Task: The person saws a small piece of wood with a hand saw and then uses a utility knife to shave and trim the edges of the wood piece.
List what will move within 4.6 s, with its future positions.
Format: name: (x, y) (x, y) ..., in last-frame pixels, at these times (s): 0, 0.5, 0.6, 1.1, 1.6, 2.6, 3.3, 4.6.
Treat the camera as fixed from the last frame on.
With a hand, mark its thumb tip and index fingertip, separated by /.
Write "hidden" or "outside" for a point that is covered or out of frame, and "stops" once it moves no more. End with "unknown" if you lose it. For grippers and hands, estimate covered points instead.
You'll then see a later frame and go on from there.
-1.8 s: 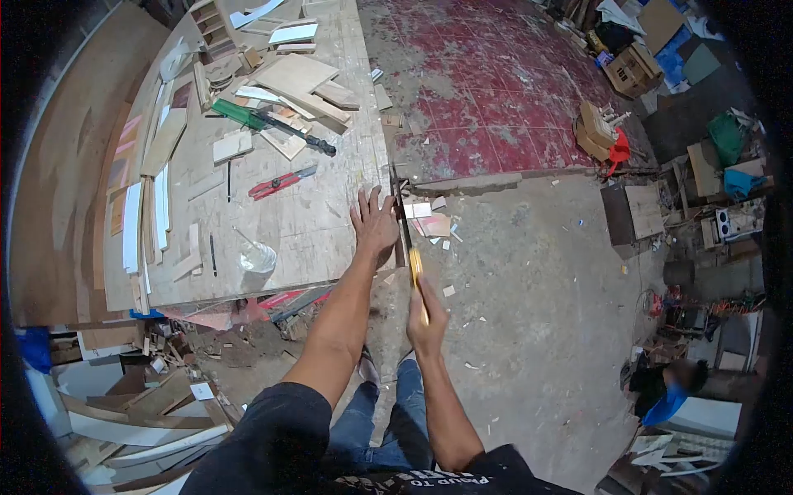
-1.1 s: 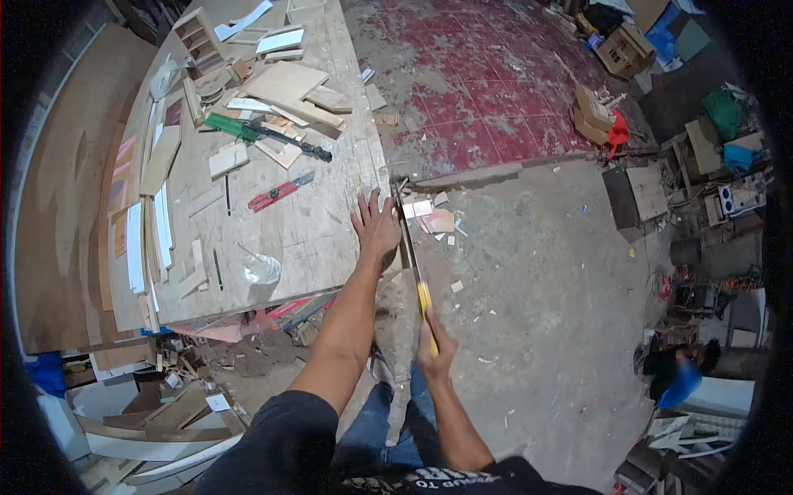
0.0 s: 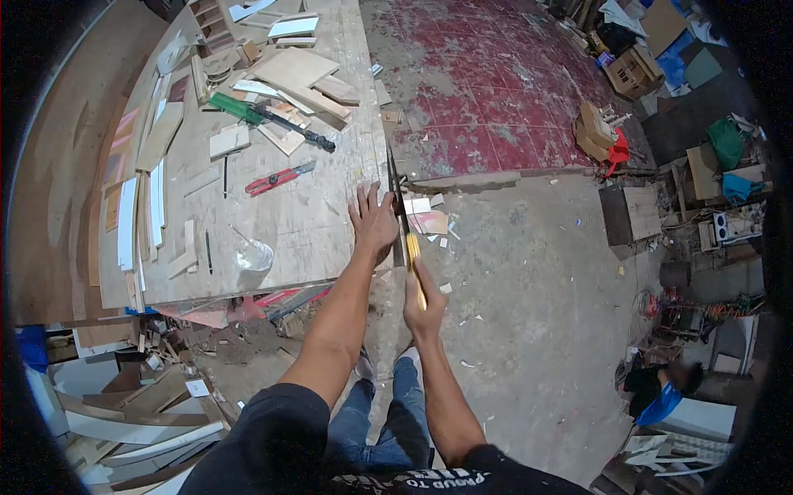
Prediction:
hand saw with yellow handle: (405, 224) (410, 265) (405, 228) (409, 260) (409, 242) (403, 205) (401, 217) (402, 208)
right hand: (413, 290)/(422, 271) (414, 323)/(422, 306) (410, 288)/(418, 269) (413, 315)/(421, 295) (414, 298)/(422, 278) (415, 250)/(424, 231) (409, 268)/(418, 247) (411, 254)/(420, 235)

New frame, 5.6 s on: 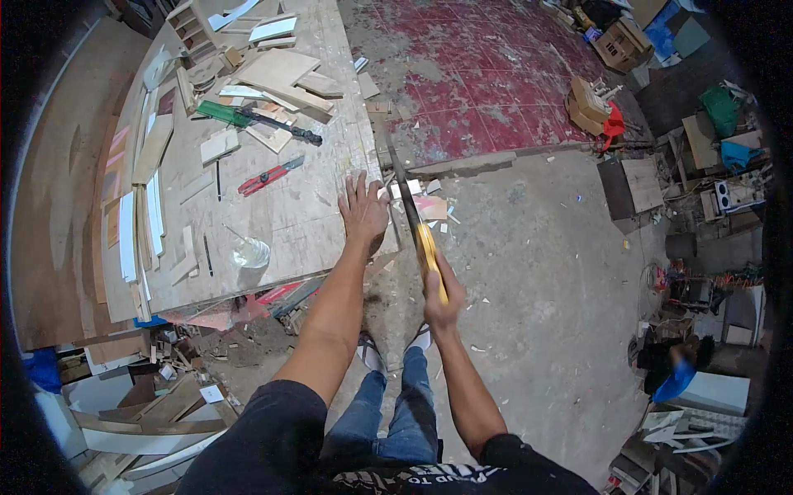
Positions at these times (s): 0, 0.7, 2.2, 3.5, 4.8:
hand saw with yellow handle: (414, 218) (393, 199) (407, 243) (399, 212) (413, 204)
right hand: (433, 272)/(438, 252) (408, 248)/(413, 230) (422, 299)/(429, 279) (416, 263)/(421, 242) (427, 249)/(433, 229)

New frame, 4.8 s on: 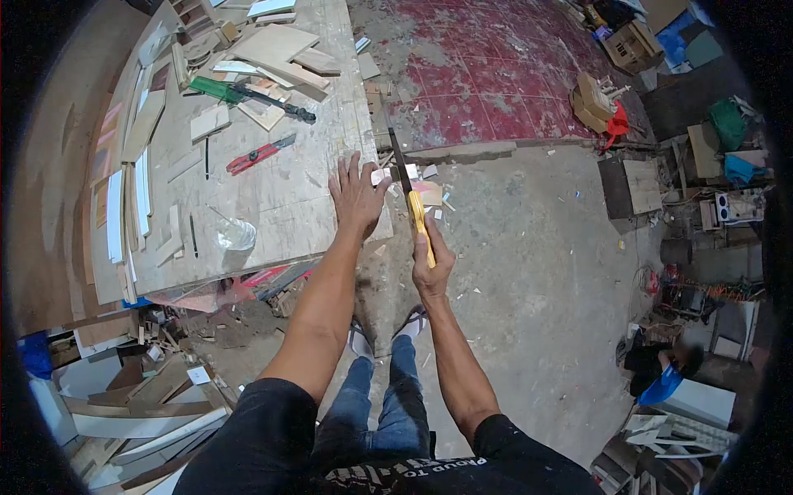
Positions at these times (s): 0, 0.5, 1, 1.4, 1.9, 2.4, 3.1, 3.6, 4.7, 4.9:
hand saw with yellow handle: (408, 189) (419, 254) (491, 357) (513, 354) (486, 368) (499, 412) (562, 286) (566, 196) (390, 160) (389, 168)
small pale wood strip: (390, 174) (387, 181) (383, 187) (386, 249) (327, 314) (369, 327) (443, 213) (396, 159) stops
right hand: (420, 237)/(427, 217) (430, 312)/(438, 292) (488, 419)/(499, 400) (511, 420)/(523, 396) (495, 436)/(508, 407) (497, 465)/(515, 439) (566, 357)/(571, 328) (592, 267)/(589, 241) (403, 210)/(412, 195) (403, 220)/(411, 203)

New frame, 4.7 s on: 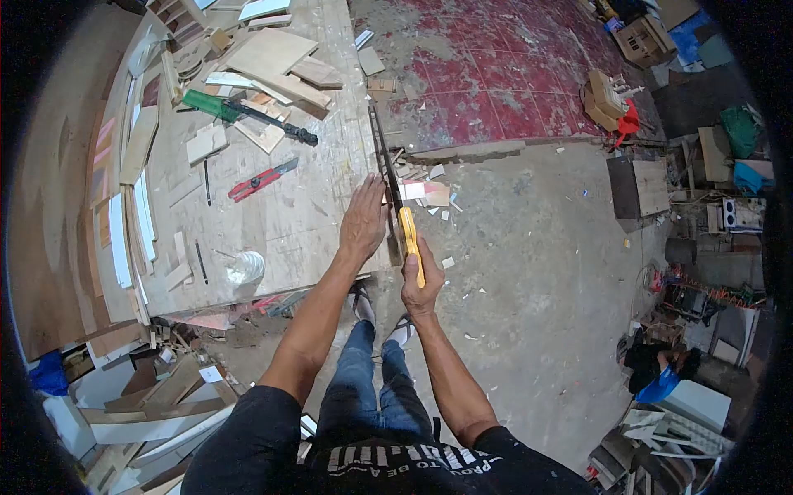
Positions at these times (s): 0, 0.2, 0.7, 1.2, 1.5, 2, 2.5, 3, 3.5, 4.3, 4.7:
hand saw with yellow handle: (398, 198) (397, 205) (404, 247) (449, 301) (414, 211) (401, 206) (403, 250) (457, 358) (469, 309) (366, 191) (349, 201)
small pale wood strip: (399, 192) (399, 193) (397, 193) (394, 196) (391, 203) (390, 202) (391, 201) (385, 203) (329, 273) (223, 265) (206, 278)
left hand: (383, 205)/(382, 184) (383, 205)/(381, 185) (383, 207)/(382, 186) (383, 210)/(382, 190) (379, 214)/(382, 190) (386, 211)/(382, 191) (385, 210)/(383, 192) (386, 212)/(381, 193) (347, 296)/(328, 240) (210, 263)/(202, 207) (192, 280)/(185, 236)
right hand: (412, 254)/(420, 234) (411, 262)/(420, 241) (417, 304)/(426, 283) (459, 372)/(468, 350) (430, 273)/(435, 253) (414, 266)/(420, 246) (410, 307)/(422, 287) (462, 423)/(471, 405) (479, 395)/(495, 367) (388, 271)/(376, 247) (377, 300)/(350, 286)

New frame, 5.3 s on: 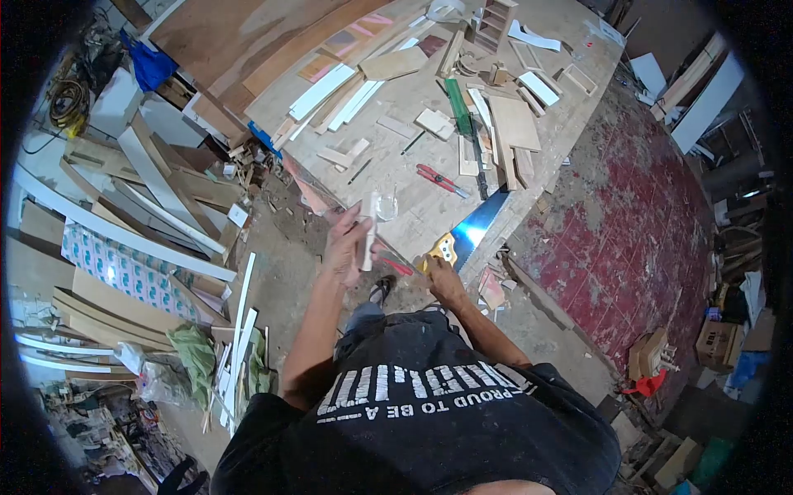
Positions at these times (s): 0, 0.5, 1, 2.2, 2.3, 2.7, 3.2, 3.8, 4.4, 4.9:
small pale wood strip: (368, 233) (334, 193) (295, 145) (441, 227) (451, 221) (440, 182) (422, 149) (420, 169) (430, 139) (425, 136)
red utility knife: (442, 181) (442, 181) (443, 177) (486, 282) (485, 285) (477, 214) (439, 162) (436, 186) (442, 142) (432, 132)
left hand: (370, 220)/(368, 202) (329, 190)/(340, 174) (287, 141)/(306, 135) (435, 229)/(442, 227) (443, 224)/(449, 222) (428, 168)/(441, 165) (427, 140)/(436, 133) (425, 161)/(430, 148) (443, 136)/(447, 147) (440, 133)/(440, 142)
right hand: (429, 275)/(429, 259) (436, 209)/(449, 192) (421, 172)/(432, 174) (473, 295)/(472, 287) (471, 298)/(472, 292) (457, 202)/(460, 200) (419, 157)/(426, 162) (432, 186)/(429, 192) (432, 143)/(442, 152) (425, 142)/(431, 132)

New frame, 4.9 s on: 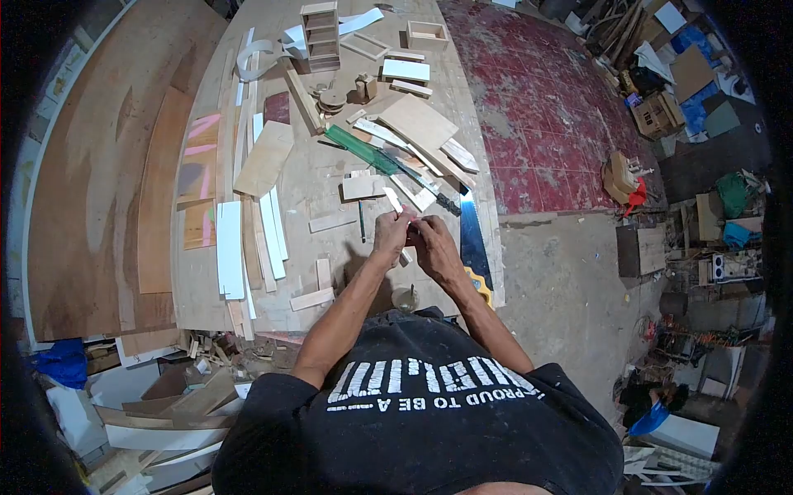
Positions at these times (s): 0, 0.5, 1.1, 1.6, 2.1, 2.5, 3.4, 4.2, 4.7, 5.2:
small pale wood strip: (399, 224) (402, 227) (396, 245) (396, 240) stops
red utility knife: (411, 220) (411, 219) (428, 228) (420, 245) (410, 255) (409, 254) (404, 247) stops
left hand: (410, 211)/(416, 218) (409, 207)/(418, 220) (429, 215)/(435, 229) (387, 232)/(376, 216) (391, 237)/(382, 218) stops
right hand: (418, 236)/(414, 222) (420, 239)/(425, 232) (431, 234)/(443, 246) (421, 250)/(423, 247) (410, 258)/(412, 257) (410, 264)/(412, 257) (406, 259)/(413, 255) stops

